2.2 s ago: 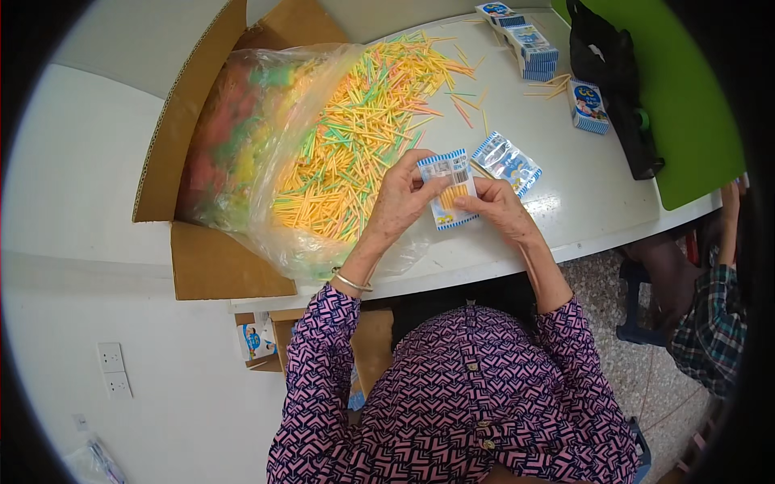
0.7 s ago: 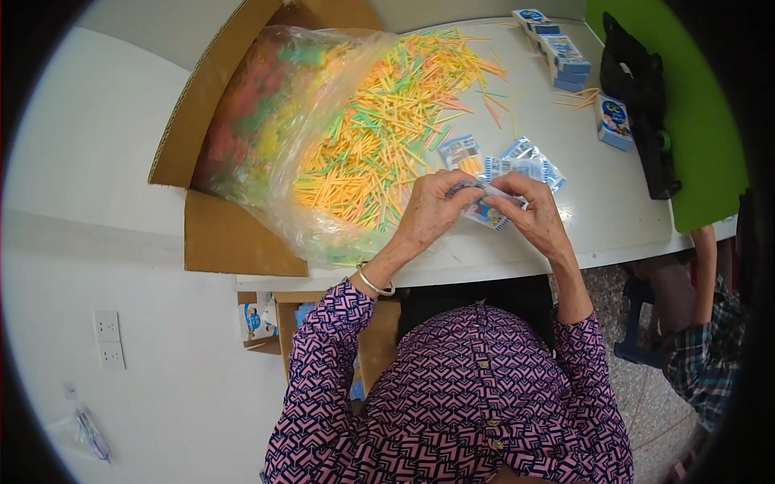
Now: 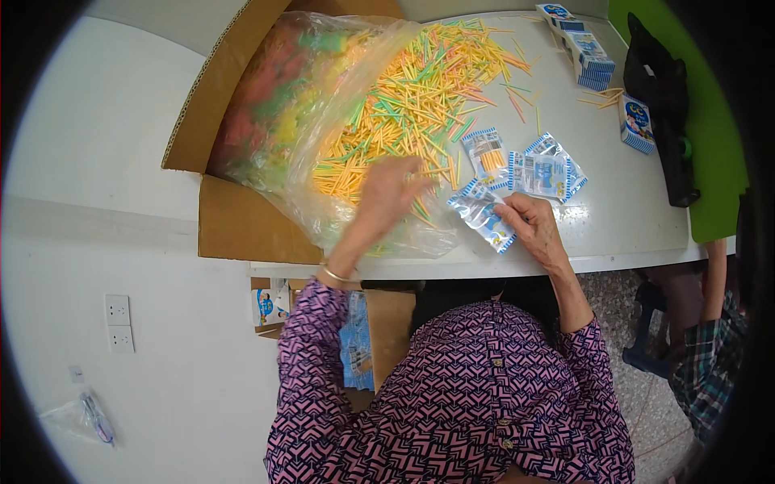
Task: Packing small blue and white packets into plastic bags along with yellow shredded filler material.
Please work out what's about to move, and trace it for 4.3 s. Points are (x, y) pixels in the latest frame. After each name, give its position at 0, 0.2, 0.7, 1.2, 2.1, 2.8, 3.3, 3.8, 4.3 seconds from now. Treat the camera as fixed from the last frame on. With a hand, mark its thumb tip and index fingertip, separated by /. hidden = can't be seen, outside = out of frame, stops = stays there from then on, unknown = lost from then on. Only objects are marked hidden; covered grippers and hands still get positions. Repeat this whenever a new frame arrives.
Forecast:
blue and white packet: (483, 215) (487, 215) (487, 215) (491, 200) (461, 201) (459, 193) (464, 190) (468, 194) (502, 182)
bunch of yellow sticks: hidden hidden hidden (363, 138) (418, 151) (448, 175) hidden hidden hidden
left hand: (430, 183)/(418, 164) (368, 187)/(358, 167) (370, 171)/(366, 162) (376, 148)/(374, 150) (418, 129)/(442, 141) (459, 194)/(440, 153) (453, 180)/(454, 158) (469, 184)/(468, 157) (420, 218)/(429, 207)
right hand: (498, 211)/(499, 215) (502, 210)/(504, 211) (502, 210)/(505, 213) (503, 196)/(503, 207) (475, 195)/(467, 201) (476, 190)/(468, 187) (483, 182)/(473, 172) (470, 207)/(464, 204) (506, 187)/(498, 188)

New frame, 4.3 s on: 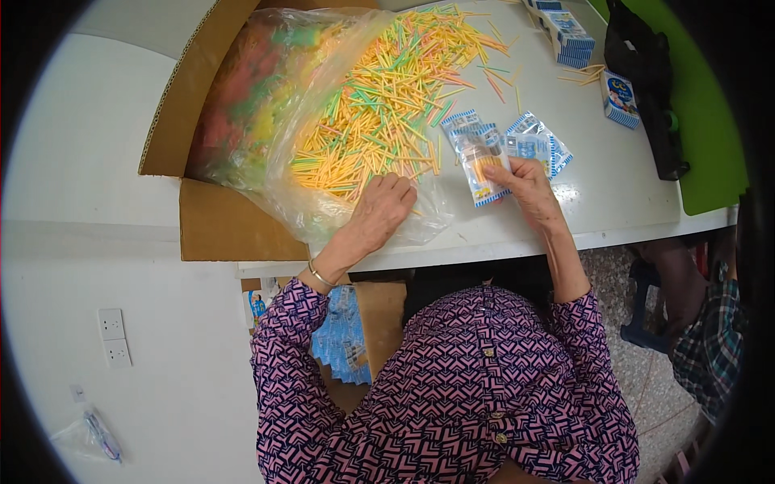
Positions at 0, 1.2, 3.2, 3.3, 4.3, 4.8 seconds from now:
blue and white packet: (483, 165) (466, 198) (466, 138) stops
blue and white packet: (528, 150) (528, 150) (450, 230) (443, 235) (425, 259) (426, 261)
left hand: (402, 207)/(411, 195) (453, 174)/(456, 150) (379, 181)/(406, 146) (381, 180)/(409, 147) (403, 209)/(415, 179) (370, 181)/(371, 164)
right hand: (488, 169)/(480, 171) (469, 201)/(460, 206) (464, 216)/(466, 211) (456, 221)/(457, 215) (430, 249)/(433, 244) (430, 249)/(433, 245)

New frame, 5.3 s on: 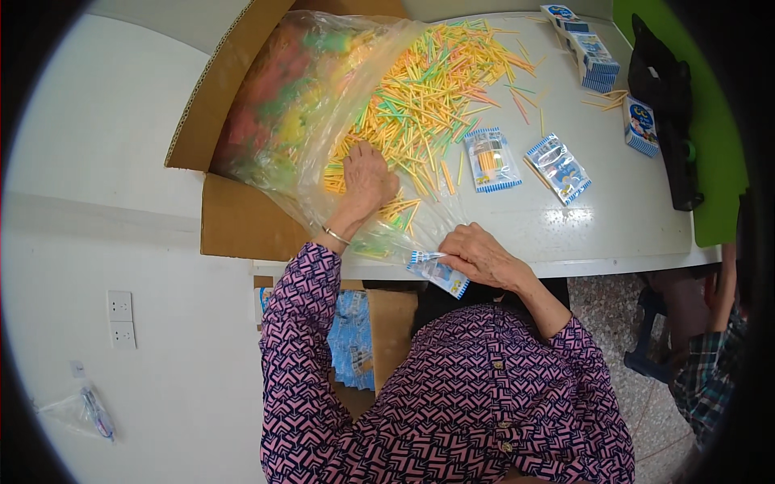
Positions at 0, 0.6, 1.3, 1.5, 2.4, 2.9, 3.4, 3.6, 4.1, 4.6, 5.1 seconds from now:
blue and white packet: (440, 273) (439, 269) (457, 165) (462, 169) (465, 204) (471, 206) (454, 191) (454, 191) (477, 182) (471, 196) (471, 204)
bunch of yellow and green sticks: hidden hidden (406, 155) (409, 160) (422, 157) (433, 164) hidden hidden hidden hidden hidden
left hand: (393, 175)/(377, 159) (380, 157)/(369, 149) (396, 139)/(404, 140) (398, 136)/(407, 140) (426, 131)/(456, 157) (438, 164)/(461, 163) (449, 190)/(443, 158) (448, 182)/(444, 155) (415, 213)/(418, 207) (411, 147)/(404, 129) (454, 180)/(451, 163)
right hand: (445, 262)/(449, 258) (445, 259)/(450, 256) (466, 167)/(457, 166) (470, 170)/(463, 172) (473, 198)/(467, 207) (477, 200)/(469, 199) (471, 185)/(462, 179) (464, 198)/(455, 193) (486, 187)/(477, 184) (480, 202)/(471, 204) (477, 210)/(466, 205)

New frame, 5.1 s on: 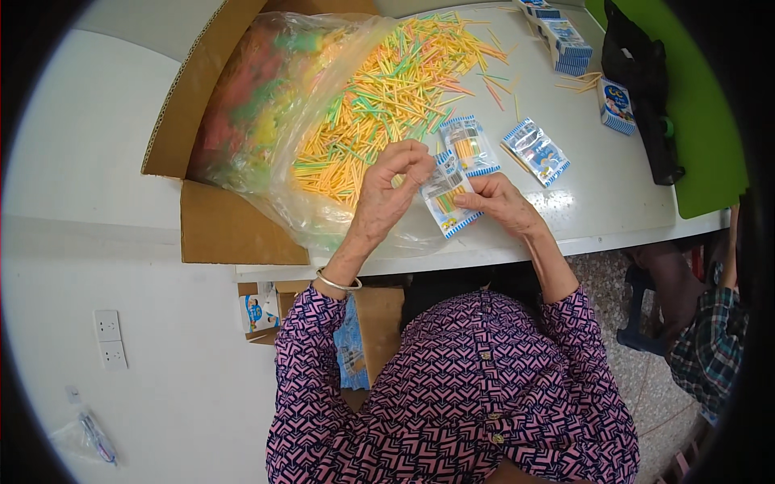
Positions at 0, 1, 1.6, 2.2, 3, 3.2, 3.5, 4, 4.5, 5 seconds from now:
blue and white packet: (449, 194) (473, 150) (471, 143) stops
blue and white packet: (535, 152) (526, 148) (509, 153) (466, 205) (453, 195) (454, 196) (460, 194) (467, 154) (420, 127) (403, 129)
bunch of yellow sticks: hidden hidden hidden hidden hidden hidden hidden (338, 126) (382, 148) (369, 150)
left hand: (430, 170)/(426, 153) (462, 148)/(453, 128) (490, 155)/(479, 134) (444, 187)/(444, 181) (325, 180)/(316, 168) (323, 179)/(318, 169) (326, 177)/(326, 170) (352, 141)/(350, 142) (384, 131)/(391, 130) (377, 139)/(386, 132)
right hand: (456, 198)/(444, 195) (542, 146)/(547, 139) (525, 148)/(530, 140) (472, 191)/(477, 191) (472, 191)/(477, 194) (472, 192)/(476, 195) (477, 190)/(479, 195) (478, 153)/(475, 165) (419, 134)/(409, 135) (410, 133)/(401, 134)

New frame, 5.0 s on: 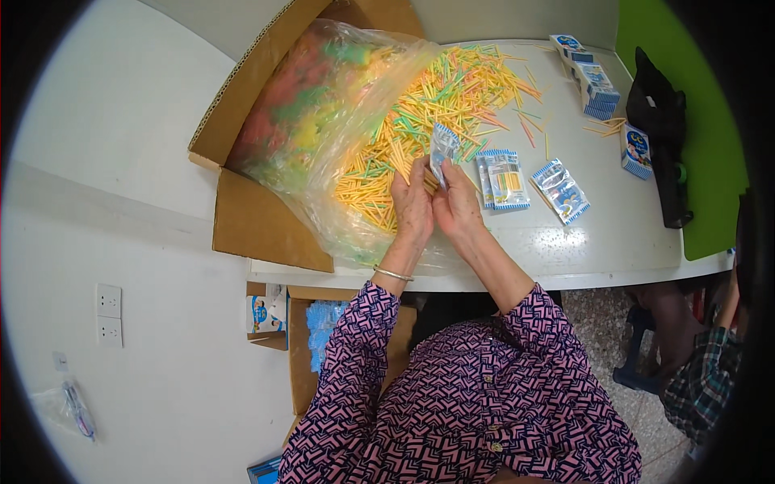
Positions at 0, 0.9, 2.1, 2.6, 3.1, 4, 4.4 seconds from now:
blue and white packet: (443, 154) (466, 199) (472, 214) (450, 191) (445, 183) (485, 192) (503, 182)
bunch of yellow sticks: (408, 168) (400, 151) (424, 169) (419, 158) hidden hidden hidden
left hand: (418, 159)/(426, 154) (401, 137)/(414, 142) (437, 167)/(459, 167) (407, 154)/(415, 138) (429, 170)/(428, 144) (483, 180)/(482, 151) (438, 195)/(437, 183)
right hand: (448, 158)/(439, 158) (477, 194)/(472, 204) (477, 209)/(470, 212) (462, 189)/(454, 187) (459, 181)/(450, 179) (481, 203)/(473, 200) (500, 192)/(492, 189)

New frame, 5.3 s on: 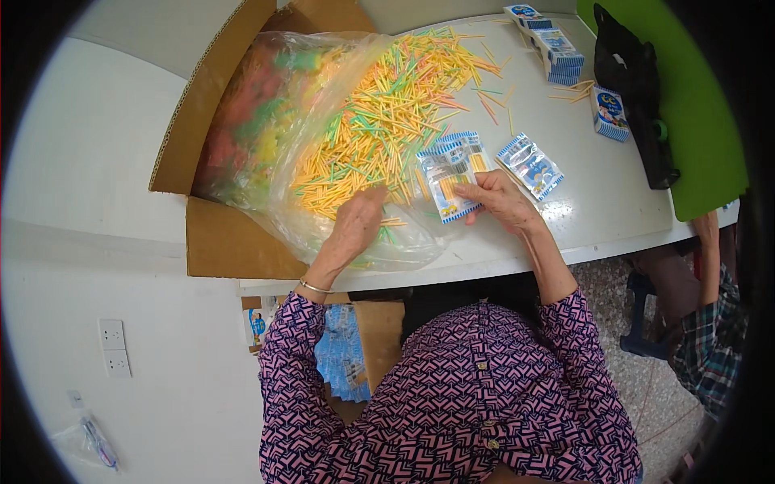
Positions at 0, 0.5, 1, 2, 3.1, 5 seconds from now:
blue and white packet: (449, 183) (438, 198) (454, 175) (456, 160) stops
blue and white packet: (530, 167) (530, 167) (530, 167) (471, 198) (442, 208) (411, 146)
left hand: (379, 206)/(384, 187) (411, 151)/(407, 137) (452, 154)/(453, 153) (461, 180)/(459, 178) (345, 201)/(343, 188) (397, 164)/(388, 149)
right hand: (457, 187)/(448, 193) (450, 203)/(442, 210) (496, 168)/(504, 156) (476, 185)/(479, 177) (456, 199)/(465, 209) (420, 148)/(410, 146)

